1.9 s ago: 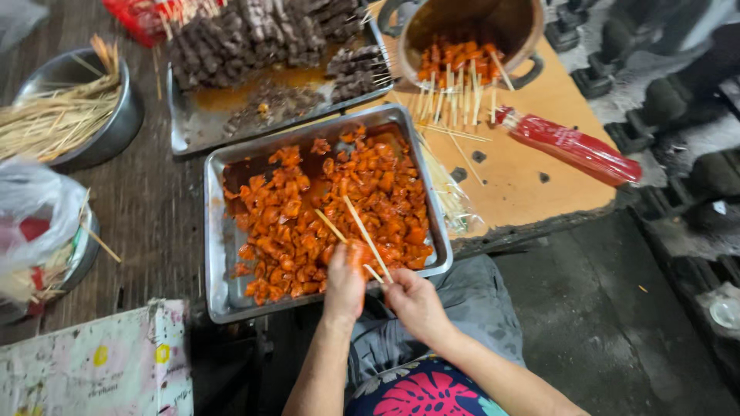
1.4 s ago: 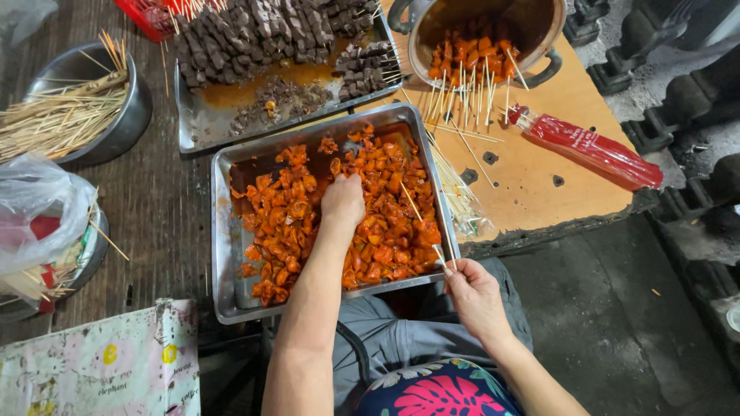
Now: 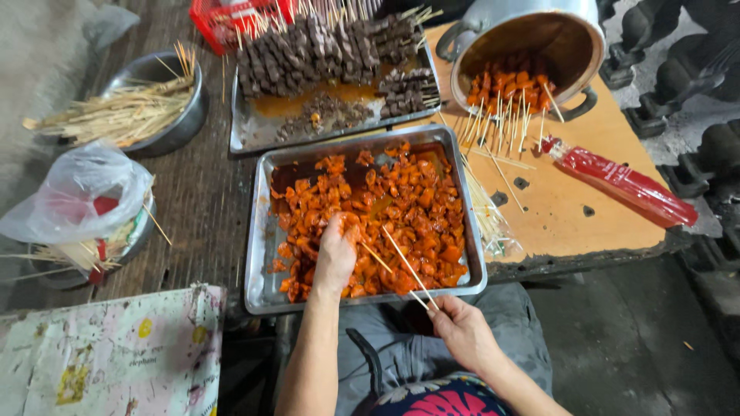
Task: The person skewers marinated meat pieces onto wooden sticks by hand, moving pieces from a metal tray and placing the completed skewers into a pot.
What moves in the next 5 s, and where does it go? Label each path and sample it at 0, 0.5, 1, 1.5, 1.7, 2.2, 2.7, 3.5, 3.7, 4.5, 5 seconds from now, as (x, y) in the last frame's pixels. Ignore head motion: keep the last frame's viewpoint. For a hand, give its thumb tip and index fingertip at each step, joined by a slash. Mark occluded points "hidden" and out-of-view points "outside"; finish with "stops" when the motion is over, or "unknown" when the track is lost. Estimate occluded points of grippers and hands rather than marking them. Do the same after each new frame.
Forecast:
wooden skewer with marinated meat: (393, 274) (386, 268) (371, 274) (364, 277) (368, 274) (456, 246) (443, 251) (406, 265) (403, 267) (405, 260) (480, 246)
thin wooden skewer: (410, 268) (404, 262) (389, 267) (377, 267) (380, 266) (478, 250) (461, 246) (426, 260) (420, 259) (419, 254) (503, 246)
orange marinated meat piece: (349, 225) (343, 228) (331, 239) (332, 246) (345, 250) hidden hidden hidden hidden hidden hidden
orange marinated meat piece: hidden hidden hidden hidden hidden (429, 200) (396, 205) (363, 222) (369, 227) (390, 243) hidden
left hand: (356, 228)/(358, 214) (344, 229)/(349, 220) (331, 232)/(337, 226) (328, 237)/(336, 234) (340, 243)/(345, 235) (426, 210)/(425, 195) (402, 204)/(404, 199) (368, 216)/(371, 212) (372, 222)/(375, 217) (381, 233)/(389, 228) (433, 264)/(436, 262)
right hand: (431, 313)/(425, 314) (424, 307)/(421, 313) (408, 313)/(402, 311) (397, 311)/(392, 313) (398, 309)/(394, 312) (481, 292)/(473, 294) (469, 295)/(461, 295) (440, 308)/(433, 307) (434, 306)/(429, 310) (430, 304)/(425, 305) (506, 295)/(500, 292)

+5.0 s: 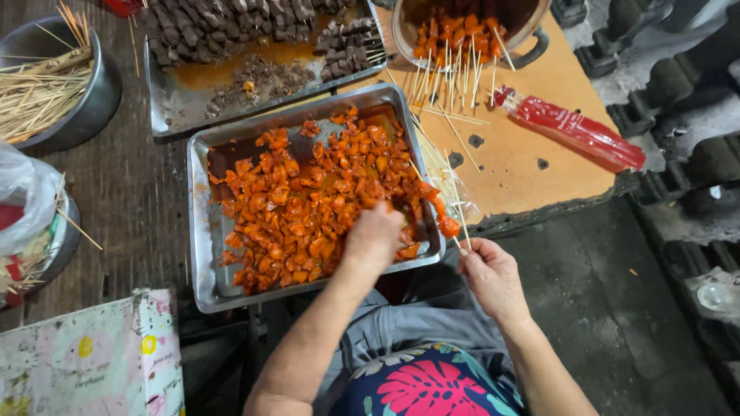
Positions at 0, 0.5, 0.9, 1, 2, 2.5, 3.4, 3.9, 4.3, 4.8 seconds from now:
wooden skewer with marinated meat: (435, 205) (433, 208) (429, 210) (427, 212) (414, 212) (418, 212) (389, 235) (382, 236) (364, 232) (355, 232)
thin wooden skewer: (458, 202) (455, 207) (451, 210) (449, 213) (437, 212) (438, 210) (408, 226) (398, 223) (381, 224) (376, 228)
left hand: (389, 228)/(393, 226) (302, 191)/(301, 183) (366, 191)/(370, 188) (361, 187)/(364, 185) (360, 219)/(363, 211) (388, 245)/(388, 241) (334, 186)/(337, 177) (341, 192)/(342, 185) (324, 188)/(330, 183) (322, 189)/(335, 191)
right hand: (463, 252)/(457, 249) (459, 253)/(453, 252) (458, 256)/(450, 254) (456, 258)/(449, 257) (444, 253)/(437, 252) (446, 255)/(440, 254) (426, 272)/(419, 271) (418, 269)/(411, 269) (399, 269)/(393, 270) (391, 276)/(385, 276)

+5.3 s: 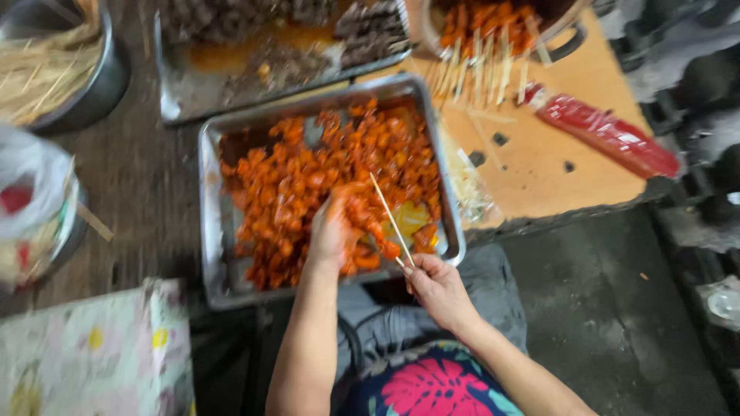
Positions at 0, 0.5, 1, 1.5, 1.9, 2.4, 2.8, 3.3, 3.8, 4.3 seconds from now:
wooden skewer with marinated meat: (373, 229) (484, 31) (459, 17) (461, 29) hidden hidden hidden hidden hidden hidden
thin wooden skewer: (392, 220) (506, 16) (466, 17) (467, 165) (434, 203) (372, 237) (371, 243) (364, 245) (358, 253) (354, 258)
orange marinated meat piece: hidden hidden hidden hidden hidden (319, 196) (317, 207) (309, 212) (305, 215) (310, 221)
left hand: (333, 195)/(351, 188) (304, 217)/(296, 207) (282, 193)/(270, 177) (337, 160)/(335, 154) (353, 205)/(356, 194) (321, 204)/(318, 182) (324, 208)/(314, 188) (312, 205)/(304, 185) (312, 215)/(305, 189) (316, 220)/(315, 204)
right hand: (409, 274)/(402, 275) (490, 66)/(484, 76) (459, 60)/(450, 62) (473, 213)/(466, 202) (450, 253)/(441, 243) (406, 282)/(394, 278) (403, 284)/(392, 281) (401, 287)/(390, 285) (400, 290)/(388, 288) (394, 294)/(384, 295)

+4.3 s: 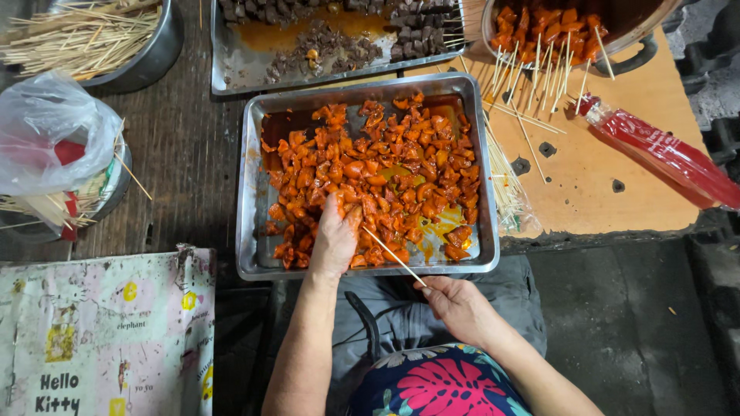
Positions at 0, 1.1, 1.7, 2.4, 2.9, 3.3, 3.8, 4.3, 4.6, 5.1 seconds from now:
thin wooden skewer: (390, 252) (360, 228) (372, 211) (384, 211) (374, 229) (368, 231) (365, 229) (413, 217) (396, 220) (382, 231)
orange marinated meat piece: (350, 210) (358, 222) (375, 213) (386, 212) (377, 231) hidden hidden hidden hidden hidden
orange marinated meat piece: hidden hidden hidden (328, 190) (328, 178) (337, 197) (369, 227) hidden hidden hidden
left hand: (357, 210)/(357, 194) (352, 209)/(358, 203) (384, 225)/(388, 207) (337, 186)/(337, 176) (332, 177)/(335, 164) (338, 186)/(342, 175) (362, 212)/(365, 208) (357, 186)/(358, 180) (345, 168)/(340, 151) (334, 178)/(337, 169)
right hand: (426, 293)/(414, 293) (381, 263)/(376, 274) (407, 251)/(397, 261) (414, 252)/(407, 260) (407, 269)/(398, 277) (391, 266)/(383, 269) (388, 269)/(380, 279) (430, 260)/(422, 267) (420, 262)/(412, 270) (411, 271)/(402, 279)

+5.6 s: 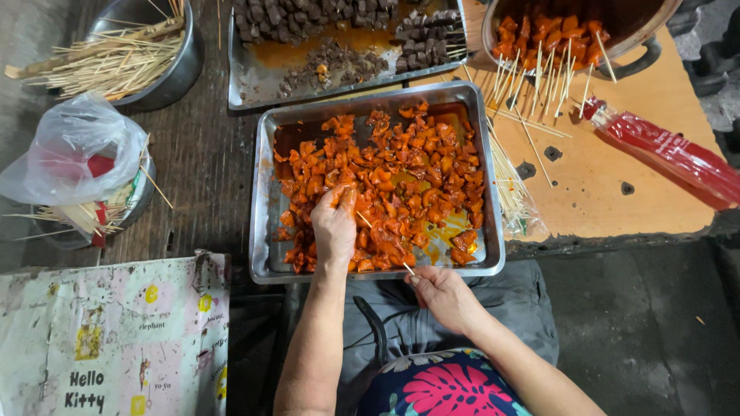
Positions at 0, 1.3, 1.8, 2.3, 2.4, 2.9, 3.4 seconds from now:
thin wooden skewer: (384, 242) (396, 236) (473, 215) (460, 215) (464, 220) (416, 239) (411, 242)
orange marinated meat piece: (345, 194) (389, 219) (470, 204) (455, 204) (457, 205) (409, 228) (404, 233)
orange marinated meat piece: hidden hidden hidden hidden (386, 171) (373, 189) (366, 196)
left hand: (351, 191)/(353, 183) (386, 208)/(392, 201) (377, 167)/(377, 152) (388, 181)/(391, 163) (388, 185)/(385, 170) (381, 193)/(385, 174) (374, 194)/(378, 182)
right hand: (414, 279)/(406, 287) (413, 275)/(406, 283) (495, 262)/(484, 265) (482, 263)/(468, 267) (482, 261)/(469, 267) (445, 282)/(437, 289) (441, 282)/(431, 288)

